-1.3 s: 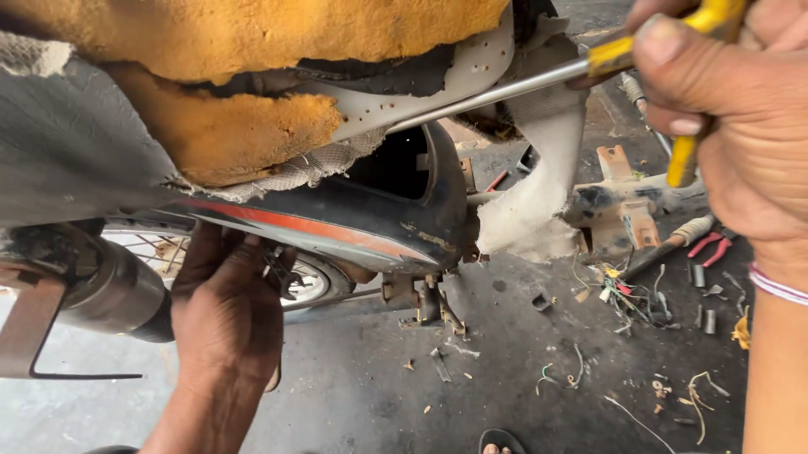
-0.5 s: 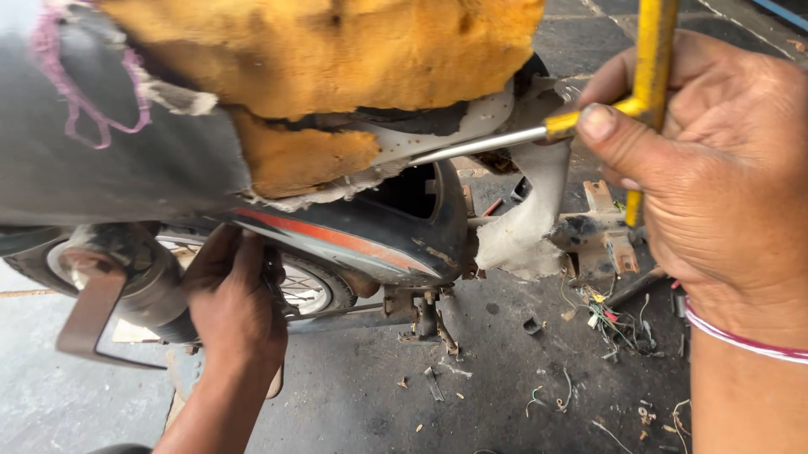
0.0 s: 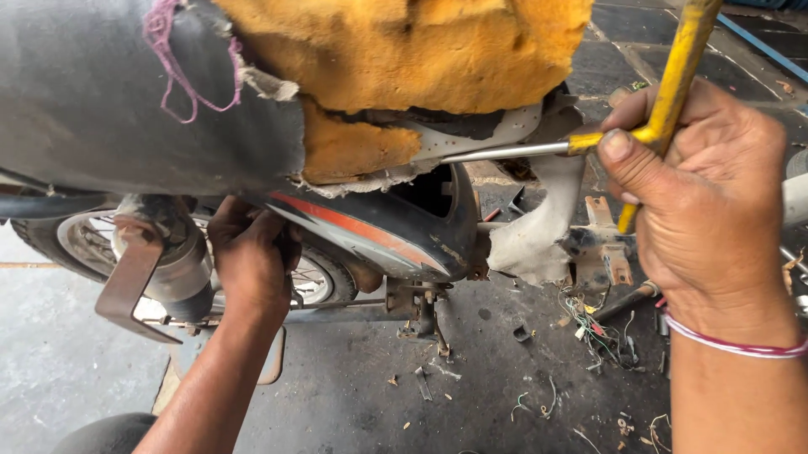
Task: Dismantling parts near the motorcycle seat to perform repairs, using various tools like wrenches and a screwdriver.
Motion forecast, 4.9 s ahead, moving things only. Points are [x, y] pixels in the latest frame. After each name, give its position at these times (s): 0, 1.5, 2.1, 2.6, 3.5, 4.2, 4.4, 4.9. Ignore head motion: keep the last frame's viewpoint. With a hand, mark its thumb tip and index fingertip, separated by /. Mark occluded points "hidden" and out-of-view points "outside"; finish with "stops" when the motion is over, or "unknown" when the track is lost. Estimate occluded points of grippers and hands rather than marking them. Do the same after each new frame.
yellow T-handle socket wrench: [574, 145] [613, 149] [617, 137] [553, 145] [555, 152] [568, 153] [578, 148] [561, 156]
silver open-end spanner: [294, 295] hidden hidden hidden [274, 298] [267, 294] [269, 290] [227, 291]
left hand: [280, 206]/[277, 202] [259, 209]/[259, 200] [382, 286]/[399, 217] [384, 306]/[402, 211] [404, 268]/[411, 208] [398, 249]/[404, 205] [387, 234]/[388, 189] [377, 232]/[360, 196]
right hand: [599, 140]/[615, 118] [641, 155]/[658, 161] [641, 137]/[664, 137] [569, 141]/[603, 115] [578, 139]/[603, 117] [577, 145]/[594, 140] [580, 146]/[594, 125] [571, 154]/[585, 125]

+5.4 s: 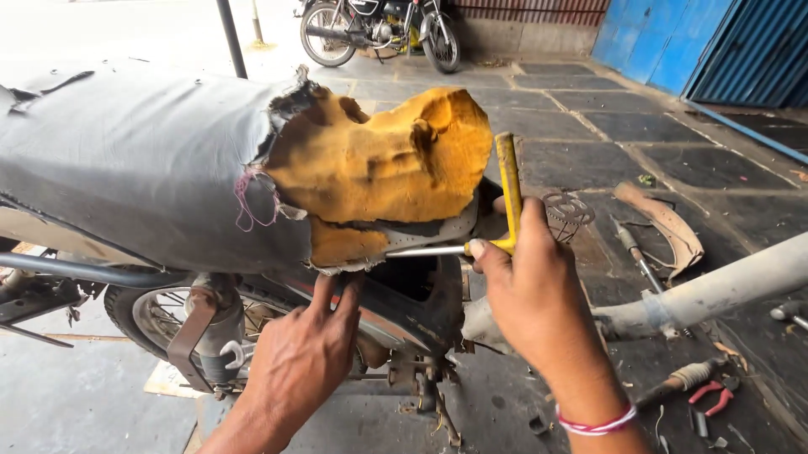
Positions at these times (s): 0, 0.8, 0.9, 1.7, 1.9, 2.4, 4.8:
yellow T-handle socket wrench: [468, 248] [490, 246] [487, 246] [501, 242] [501, 244] [515, 244] hidden
left hand: [348, 325]/[355, 278] [313, 327]/[335, 280] [317, 323]/[335, 282] [325, 330]/[338, 288] [340, 342]/[342, 287] [337, 342]/[347, 279] unknown
right hand: [480, 243]/[508, 215] [497, 243]/[501, 234] [496, 244]/[504, 236] [511, 244]/[514, 223] [517, 249]/[516, 229] [525, 235]/[535, 213] unknown

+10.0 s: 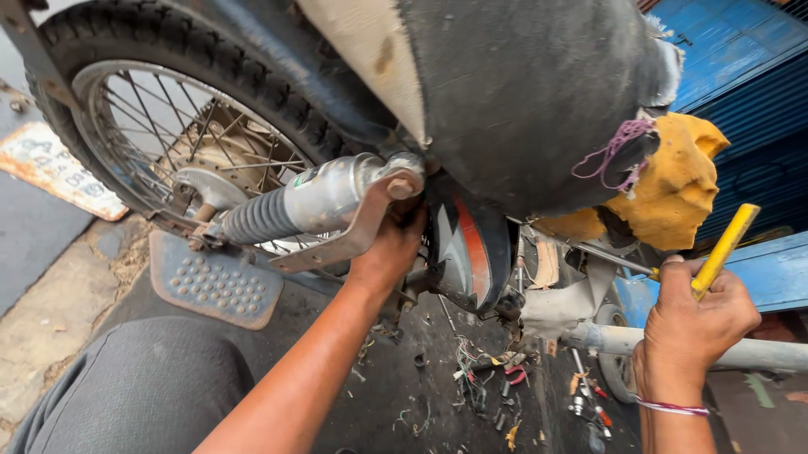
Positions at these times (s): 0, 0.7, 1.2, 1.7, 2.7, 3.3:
yellow T-handle socket wrench: [655, 274] [640, 273] [657, 277] [637, 268] [634, 267] [680, 267]
left hand: [423, 208]/[415, 189] [413, 221]/[413, 204] [546, 317]/[588, 286] [693, 262]/[699, 246] [726, 276]/[711, 244] [681, 300]/[663, 288]
right hand: [672, 261]/[667, 274] [675, 252]/[675, 282] [700, 259]/[694, 274] [667, 263]/[666, 265] [636, 284]/[639, 300] [650, 236]/[656, 257]

